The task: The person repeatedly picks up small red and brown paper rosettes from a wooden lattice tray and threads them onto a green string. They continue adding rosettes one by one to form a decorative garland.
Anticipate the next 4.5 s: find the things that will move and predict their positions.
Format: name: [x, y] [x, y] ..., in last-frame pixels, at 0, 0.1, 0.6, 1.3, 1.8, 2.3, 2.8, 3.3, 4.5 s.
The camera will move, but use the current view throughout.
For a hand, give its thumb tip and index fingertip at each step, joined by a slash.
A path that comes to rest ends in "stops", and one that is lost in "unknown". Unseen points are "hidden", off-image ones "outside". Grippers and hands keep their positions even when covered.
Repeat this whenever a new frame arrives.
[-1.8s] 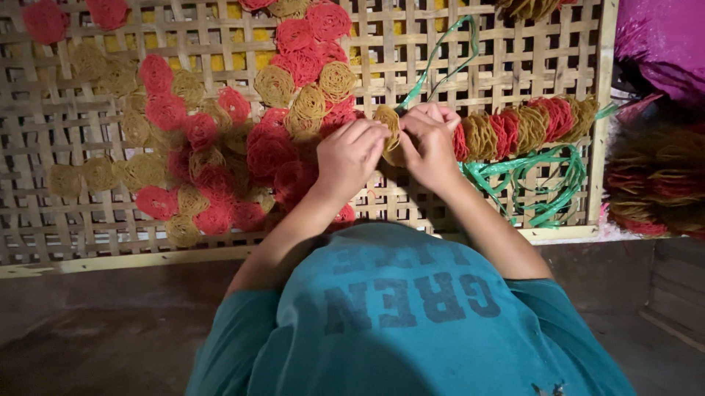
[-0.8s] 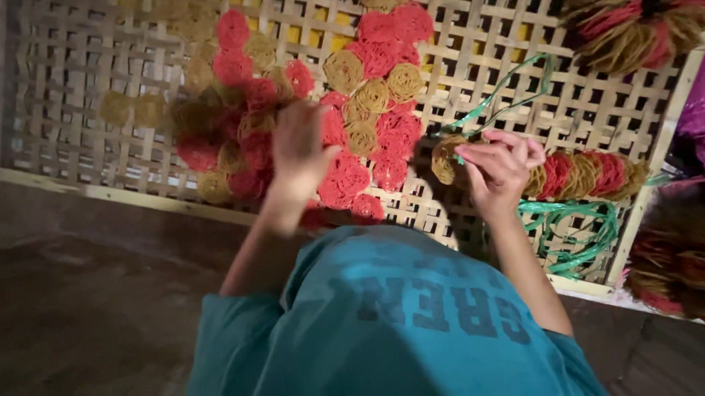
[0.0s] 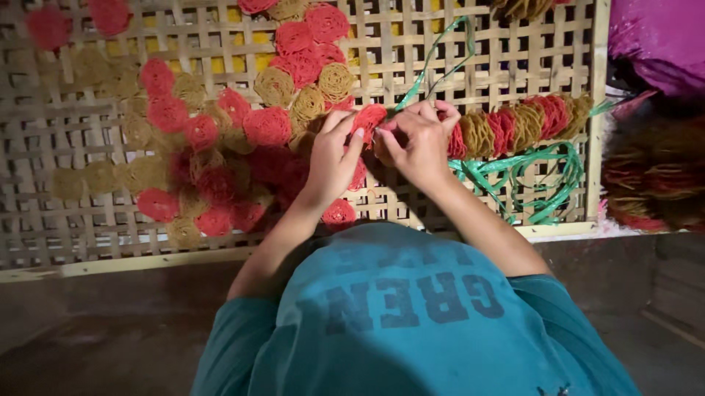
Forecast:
red and brown rosette garland on green string: [496, 130] [497, 131] [495, 132] [481, 132] [471, 134] [482, 133] [488, 133] [482, 133] [475, 135]
red paper rosette: [368, 120] [371, 121] [379, 133] [381, 140] [380, 151] [374, 154] [378, 156] hidden hidden
red paper rosette: hidden hidden hidden hidden [296, 185] [354, 127] [378, 128] [378, 137] [370, 158]
red paper rosette: [268, 125] [268, 125] [268, 125] [268, 125] [268, 125] [268, 125] [268, 125] [268, 125] [341, 114]
left hand: [361, 130]/[365, 111] [366, 132]/[369, 112] [370, 134]/[375, 123] [369, 139]/[363, 133] [296, 193]/[276, 166] [348, 131]/[357, 109] [372, 142]/[386, 120] [365, 138]/[365, 133] [326, 115]/[329, 92]
right hand: [382, 131]/[389, 130] [381, 132]/[390, 130] [383, 133]/[391, 132] [386, 143]/[382, 132] [384, 143]/[379, 140] [374, 146]/[379, 142] [382, 135]/[383, 129] [398, 127]/[392, 108] [371, 143]/[377, 140]

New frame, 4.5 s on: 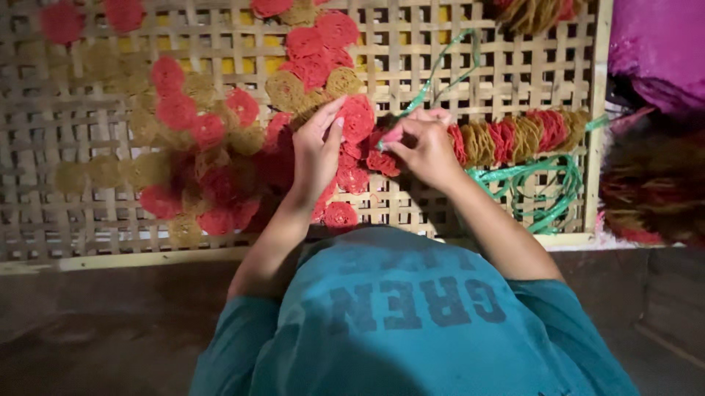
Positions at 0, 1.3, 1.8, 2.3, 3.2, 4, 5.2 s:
red paper rosette: [355, 117] [391, 130] [386, 147] [395, 143] hidden hidden hidden
red paper rosette: hidden hidden [321, 105] [228, 72] stops
red paper rosette: hidden hidden hidden [347, 129] [388, 126] [388, 138] [380, 148]
left hand: [343, 116]/[346, 94] [376, 137]/[386, 121] [306, 113]/[308, 94] [343, 140]/[346, 123] [376, 145]/[385, 126] [317, 102]/[312, 84] [351, 123]/[350, 103]
right hand: [384, 146]/[390, 143] [387, 138]/[407, 126] [394, 135]/[397, 127] [405, 133]/[406, 130] [395, 129]/[410, 115] [397, 142]/[398, 137] [385, 136]/[382, 131]

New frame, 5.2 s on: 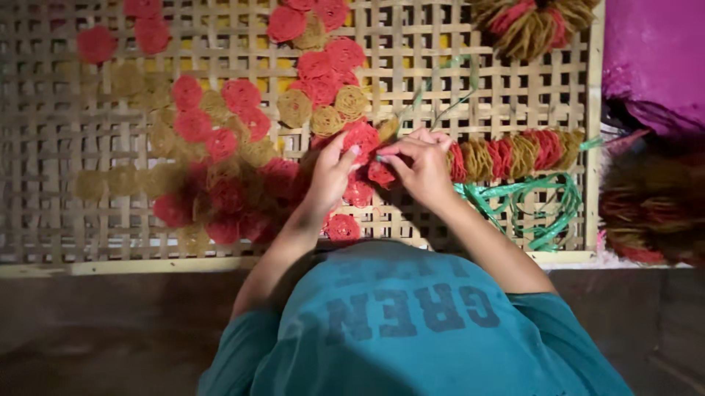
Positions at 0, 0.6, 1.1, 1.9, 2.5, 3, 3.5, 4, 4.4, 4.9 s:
red and brown rosette garland on green string: [485, 158] [481, 160] [481, 163] [479, 156] [482, 161] [483, 161] [488, 159] [487, 168] [479, 158] [458, 147]
red paper rosette: [359, 141] [363, 150] [390, 145] [384, 159] [392, 165] [395, 170] [398, 172] [391, 164] [386, 158] [353, 145]
left hand: [354, 148]/[354, 130] [362, 148]/[359, 134] [374, 161]/[389, 130] [378, 161]/[375, 150] [386, 168]/[388, 153] [396, 171]/[390, 166] [399, 175]/[393, 166] [392, 172]/[394, 167] [381, 156]/[383, 154] [339, 143]/[347, 143]
right hand: [386, 161]/[383, 155] [384, 160]/[386, 157] [384, 156]/[397, 147] [388, 171]/[394, 156] [397, 166]/[402, 164] [397, 166]/[402, 162] [408, 173]/[405, 162] [398, 179]/[400, 178] [604, 132]/[607, 134] [582, 135]/[582, 137]

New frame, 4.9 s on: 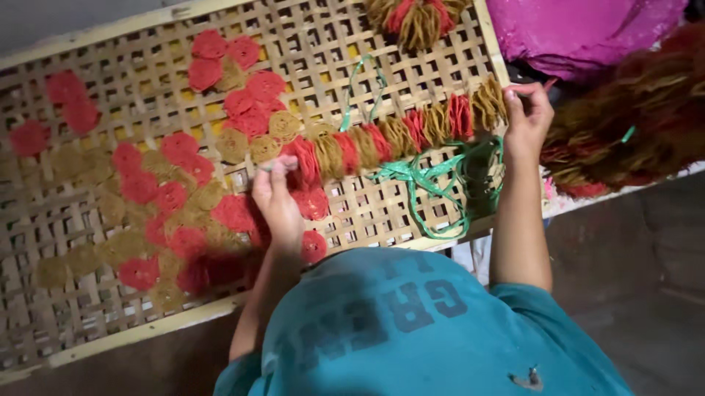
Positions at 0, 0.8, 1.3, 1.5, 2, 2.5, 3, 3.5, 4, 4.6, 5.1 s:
red and brown rosette garland on green string: [393, 136] [377, 156] [364, 181] [365, 186] [362, 186] [354, 190] [342, 186] [366, 193] [368, 195] [365, 193] [341, 172]
left hand: [279, 165]/[288, 162] [320, 158]/[331, 155] [335, 173]/[343, 174] [338, 169]/[347, 169] [342, 175]/[347, 175] [331, 173]/[331, 170] [322, 170]/[323, 176] [333, 171]/[326, 159] [292, 167]/[298, 163] [286, 167]/[291, 162] [233, 197]/[238, 193]
right hand: [505, 93]/[506, 94] [377, 134]/[372, 130] [342, 161]/[340, 155] [335, 155]/[332, 150] [354, 181]/[344, 159] [347, 180]/[337, 170] [336, 166]/[335, 150] [336, 156]/[336, 151] [447, 150]/[443, 140] [452, 160]/[455, 159] [474, 134]/[474, 134]

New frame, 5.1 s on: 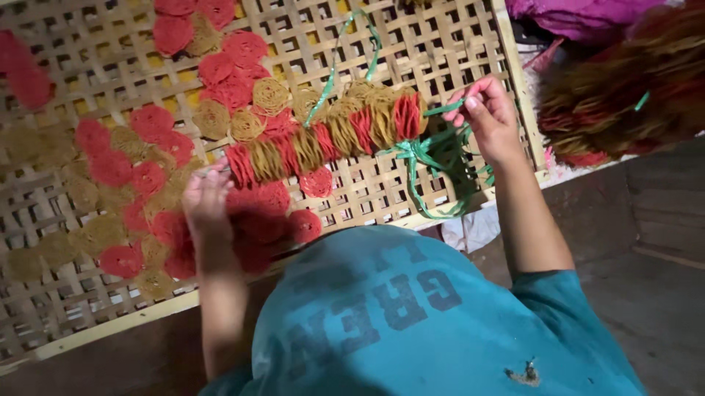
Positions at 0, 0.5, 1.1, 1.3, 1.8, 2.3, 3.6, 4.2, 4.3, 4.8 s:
red and brown rosette garland on green string: [327, 140] [331, 159] [348, 170] [351, 170] [355, 175] [374, 161] [369, 170] stops
brown paper rosette: hidden hidden hidden hidden hidden [372, 90] [431, 111] [415, 131] [410, 132] hidden
brown paper rosette: hidden hidden hidden hidden hidden hidden hidden [395, 88] [391, 85] [411, 103]
left hand: [211, 169]/[216, 164] [223, 185]/[234, 183] [250, 203]/[253, 195] [255, 202]/[254, 195] [275, 169]/[273, 161] [384, 111]/[383, 86] [435, 103]/[452, 86] [385, 76]/[387, 70] [384, 78]/[386, 71] [409, 92]/[418, 87]
right hand: [470, 96]/[471, 96] [461, 104]/[462, 102] [444, 103]/[448, 75] [448, 99]/[454, 80] [445, 112]/[447, 107] [448, 115]/[447, 107] [441, 117]/[444, 112] [425, 109]/[425, 108] [420, 106]/[423, 105] [423, 100]/[427, 99]

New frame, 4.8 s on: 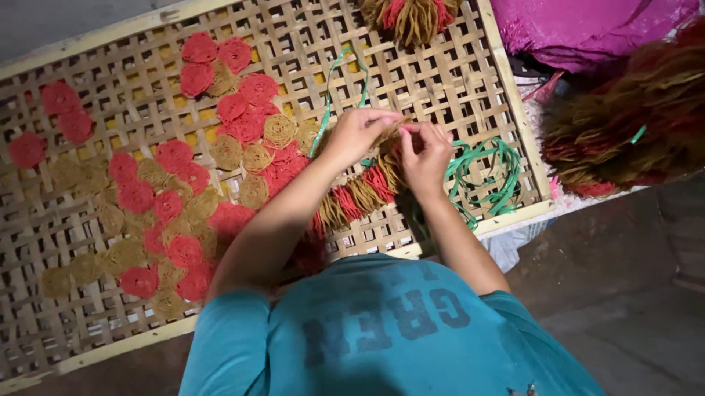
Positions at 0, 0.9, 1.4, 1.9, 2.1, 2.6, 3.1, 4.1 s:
red and brown rosette garland on green string: [354, 197] [365, 185] [361, 195] [365, 191] [363, 187] [356, 194] [348, 202] [349, 196]
brown paper rosette: [391, 131] [420, 143] hidden hidden hidden hidden hidden hidden
brown paper rosette: hidden [397, 102] [399, 114] [410, 130] [417, 141] [413, 139] hidden hidden
brown paper rosette: hidden hidden hidden hidden hidden [361, 127] [374, 116] [402, 129]
left hand: [390, 120]/[399, 115] [389, 112]/[390, 101] [388, 121]/[392, 103] [411, 119]/[417, 114] [422, 117]/[425, 112] [360, 135]/[367, 104] [368, 109]/[376, 97] [394, 118]/[402, 114]
right hand: [401, 128]/[405, 127] [431, 131]/[428, 131] [410, 125]/[412, 130] [417, 129]/[418, 127] [456, 125]/[458, 105] [430, 135]/[431, 134] [395, 131]/[398, 133] [403, 130]/[407, 128]

